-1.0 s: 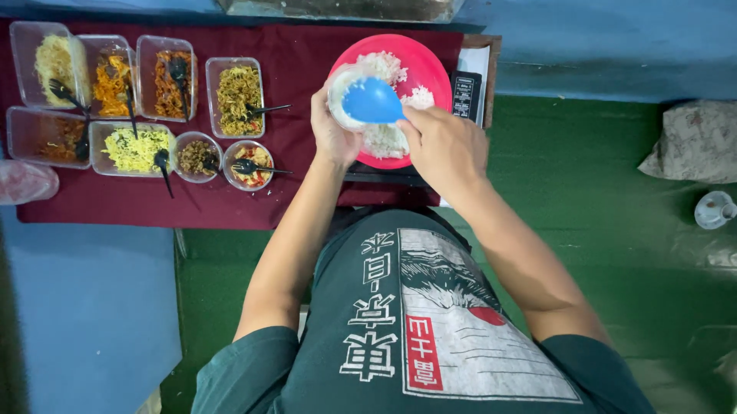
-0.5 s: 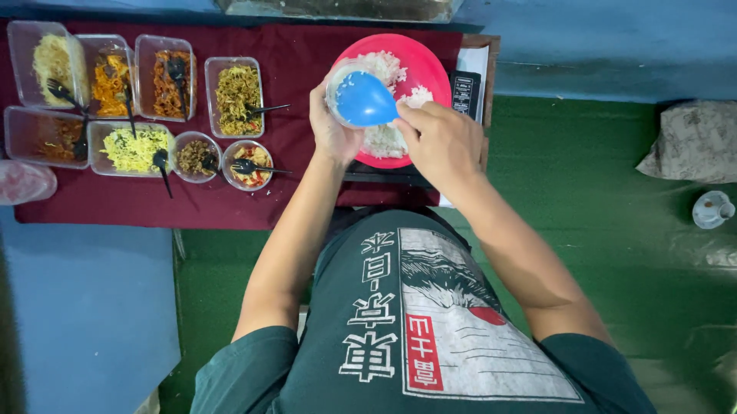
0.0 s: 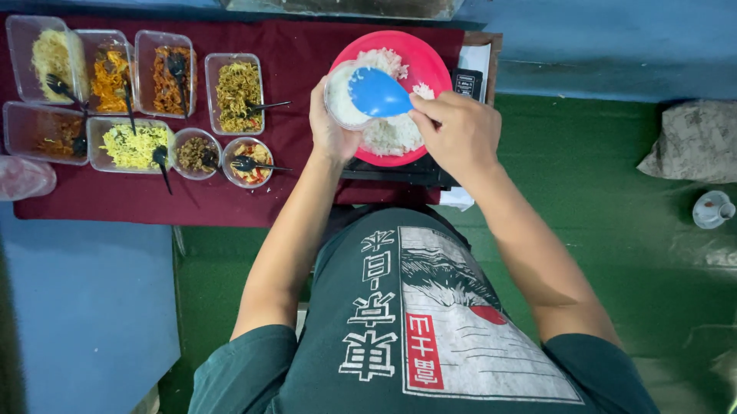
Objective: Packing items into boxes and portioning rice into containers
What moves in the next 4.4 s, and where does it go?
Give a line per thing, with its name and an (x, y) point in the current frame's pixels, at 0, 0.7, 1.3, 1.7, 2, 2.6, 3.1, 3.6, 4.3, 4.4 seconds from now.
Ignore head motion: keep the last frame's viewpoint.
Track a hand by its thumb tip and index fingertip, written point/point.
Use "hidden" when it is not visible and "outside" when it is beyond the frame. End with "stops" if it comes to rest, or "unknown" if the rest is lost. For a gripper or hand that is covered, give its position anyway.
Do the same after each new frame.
blue plastic rice scoop: (382, 95) (368, 105) (369, 106) (370, 96) (368, 109) (369, 108) (368, 97) (397, 97) (381, 104) (379, 104)
left hand: (326, 78)/(355, 63) (329, 81)/(353, 61) (325, 79)/(348, 66) (319, 77)/(349, 68) (319, 80)/(345, 73) (323, 86)/(349, 78) (321, 77)/(349, 72) (319, 70)/(352, 61) (331, 76)/(355, 69) (332, 82)/(354, 73)
right hand: (412, 110)/(411, 100) (399, 122)/(398, 108) (400, 122)/(394, 112) (400, 117)/(395, 112) (398, 122)/(395, 121) (397, 124)/(395, 124) (396, 117)/(395, 110) (426, 114)/(417, 130) (410, 131)/(410, 119) (405, 128)/(405, 118)

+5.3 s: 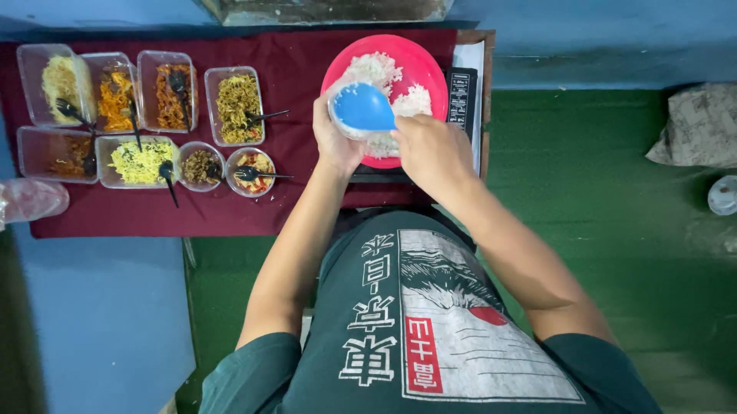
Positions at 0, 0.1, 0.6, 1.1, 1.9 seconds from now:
right hand: (398, 135)/(403, 136) (402, 135)/(414, 146) (402, 130)/(406, 134) (398, 128)/(399, 127) (393, 125)/(399, 134)

